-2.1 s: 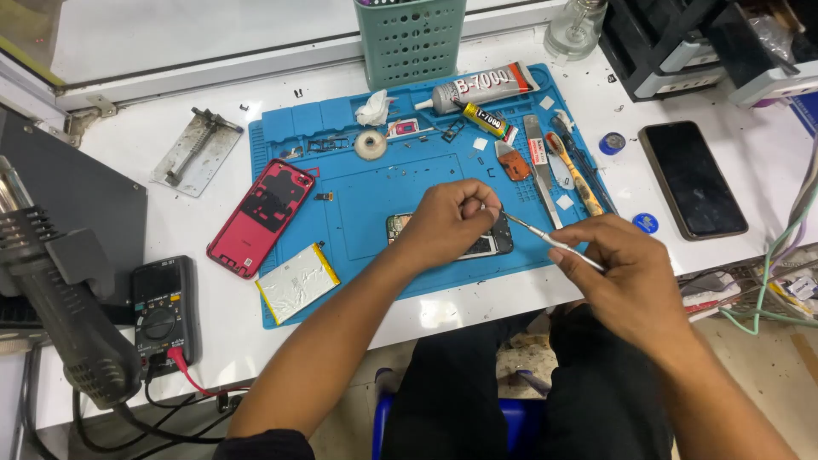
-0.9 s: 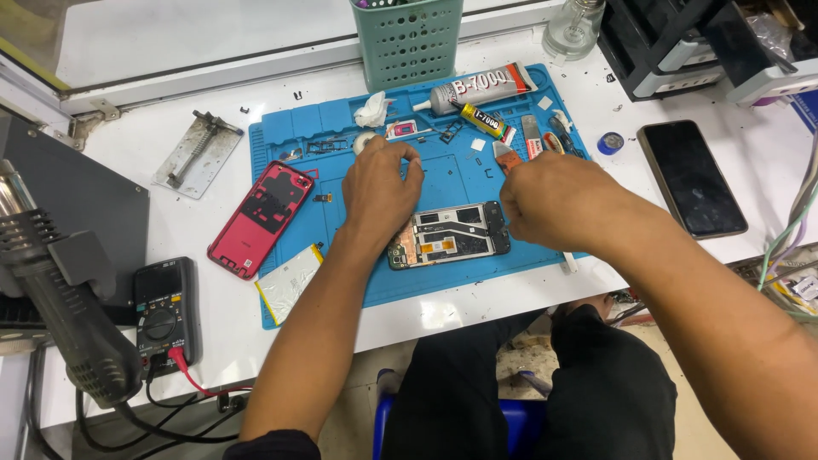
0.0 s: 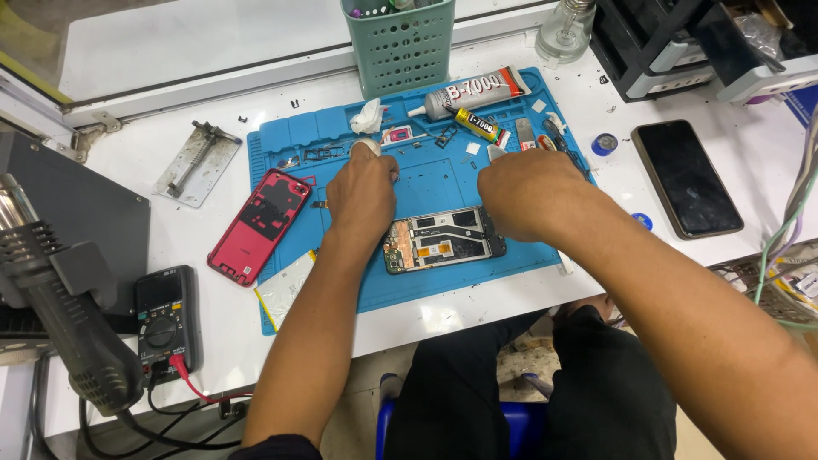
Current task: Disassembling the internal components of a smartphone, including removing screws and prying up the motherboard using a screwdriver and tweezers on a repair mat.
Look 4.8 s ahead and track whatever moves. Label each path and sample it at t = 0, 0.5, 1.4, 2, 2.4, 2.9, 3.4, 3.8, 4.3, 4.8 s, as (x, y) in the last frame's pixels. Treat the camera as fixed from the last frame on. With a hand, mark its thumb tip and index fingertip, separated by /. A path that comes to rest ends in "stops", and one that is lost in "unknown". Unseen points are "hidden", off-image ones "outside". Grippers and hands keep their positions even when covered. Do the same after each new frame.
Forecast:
left hand: (386, 174)/(390, 178) (425, 178)/(431, 172) (480, 240)/(483, 218) (479, 239)/(485, 219) (478, 239)/(486, 223) (478, 238)/(489, 220) (481, 238)/(486, 227) (479, 236)/(480, 232) (483, 236)/(471, 243) (484, 235)/(472, 242)
right hand: (518, 210)/(515, 210) (519, 211)/(515, 209) (518, 215)/(513, 214) (504, 216)/(517, 211) (511, 220)/(513, 215) (528, 216)/(528, 217) (506, 236)/(510, 223) (523, 223)/(519, 221) (505, 228)/(507, 224) (522, 219)/(514, 220)

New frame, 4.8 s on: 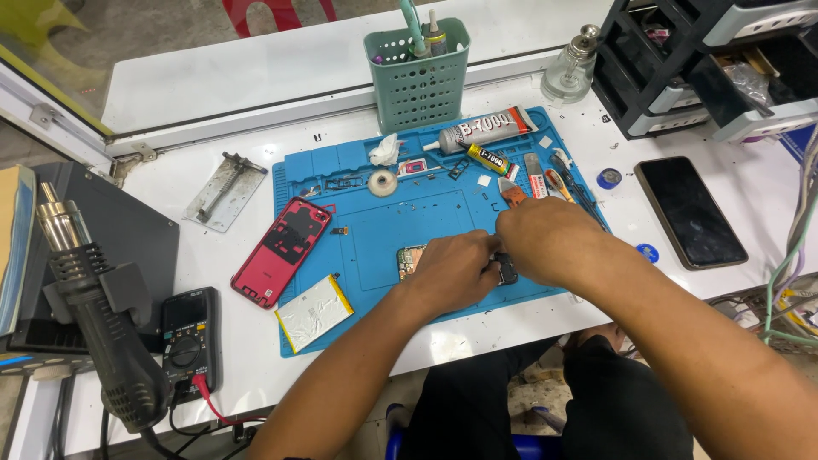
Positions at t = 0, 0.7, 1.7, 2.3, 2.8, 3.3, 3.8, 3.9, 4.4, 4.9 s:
left hand: (498, 263)/(486, 269) (496, 261)/(482, 272) (498, 265)/(492, 264) (494, 265)/(497, 249) (495, 266)/(491, 264) (502, 266)/(494, 271) (502, 264)/(501, 267) (502, 266)/(501, 265) (498, 262)/(497, 276) (500, 265)/(496, 270)
right hand: (533, 249)/(526, 249) (532, 251)/(517, 248) (520, 243)/(521, 244) (518, 241)/(524, 240) (537, 246)/(530, 244) (530, 253)/(526, 254) (540, 258)/(535, 260) (539, 259)/(536, 263) (561, 275)/(550, 273) (575, 277)/(567, 266)

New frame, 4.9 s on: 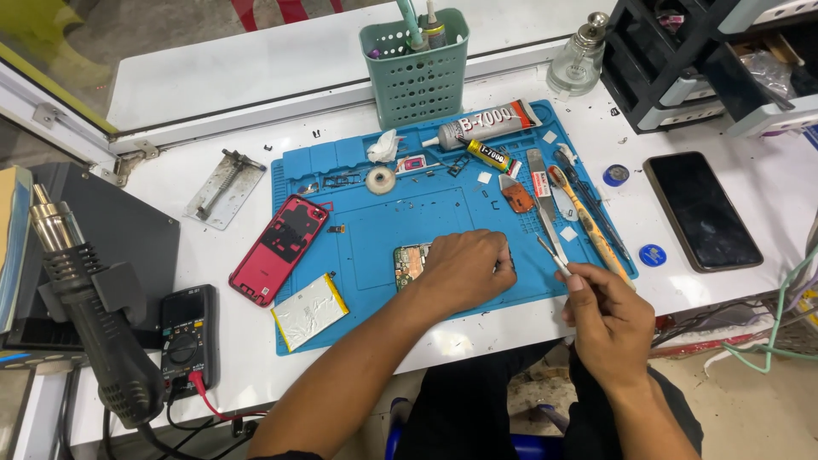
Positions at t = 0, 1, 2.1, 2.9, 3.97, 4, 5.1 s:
thin silver precision screwdriver: (565, 271) (563, 274) (569, 278) (566, 279) (546, 273) (546, 273) hidden
left hand: (499, 265)/(495, 270) (498, 258)/(491, 257) (403, 193)/(402, 184) (402, 199)/(409, 182) (504, 292)/(496, 235) (504, 292)/(496, 235) (499, 288)/(481, 257)
right hand: (575, 279)/(568, 268) (574, 282)/(567, 270) (582, 287)/(576, 276) (580, 289)/(575, 276) (541, 274)/(536, 270) (541, 273)/(535, 269) (486, 228)/(497, 221)

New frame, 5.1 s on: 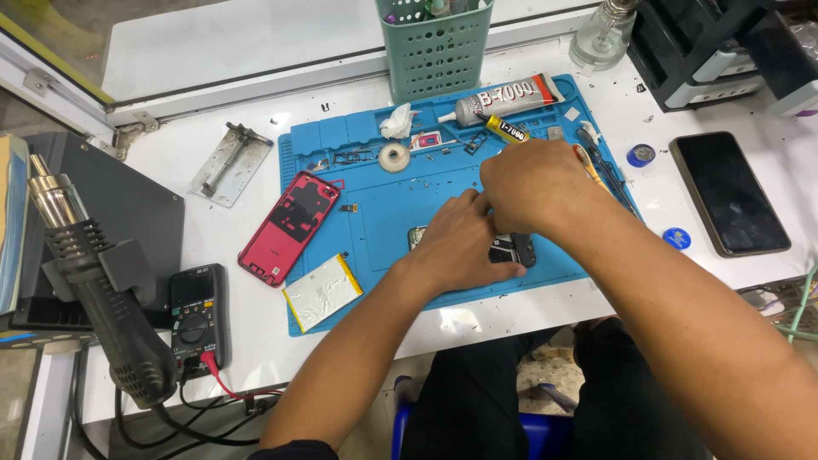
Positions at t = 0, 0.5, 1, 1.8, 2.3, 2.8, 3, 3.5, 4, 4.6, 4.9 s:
left hand: (520, 272)/(501, 239) (523, 266)/(511, 219) (528, 260)/(509, 225) (526, 257)/(493, 243) (520, 243)/(488, 248) (509, 238)/(484, 251) (507, 239)/(485, 252) (511, 237)/(492, 251) (515, 239)/(496, 246) stops
right hand: (507, 209)/(518, 203) (547, 213)/(547, 208) (543, 210)/(537, 203) (523, 216)/(524, 205) (526, 215)/(519, 211) (523, 225)/(526, 216) (529, 220)/(530, 214) stops

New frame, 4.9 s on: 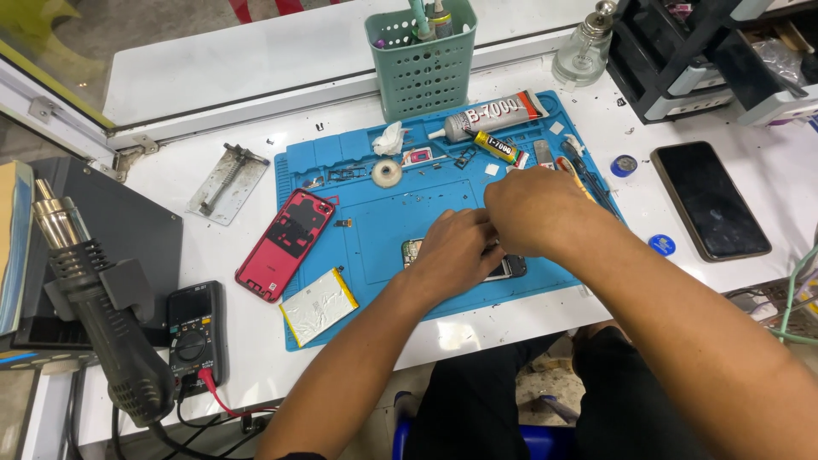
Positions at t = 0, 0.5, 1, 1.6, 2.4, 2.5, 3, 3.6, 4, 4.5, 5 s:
left hand: (508, 246)/(487, 256) (505, 245)/(501, 244) (503, 244)/(488, 253) (498, 244)/(483, 257) (502, 246)/(493, 251) (503, 243)/(489, 252) (502, 240)/(485, 256) (498, 243)/(489, 251) (496, 245)/(503, 249) (501, 243)/(500, 245) (501, 241)/(495, 244)
right hand: (516, 227)/(520, 221) (530, 213)/(530, 217) (499, 235)/(508, 220) (512, 225)/(514, 218) (522, 222)/(521, 219) (518, 226)/(517, 222) (513, 225)/(513, 218) (520, 232)/(516, 229) (551, 245)/(537, 257) (556, 262)/(555, 258) (563, 260)/(565, 251)

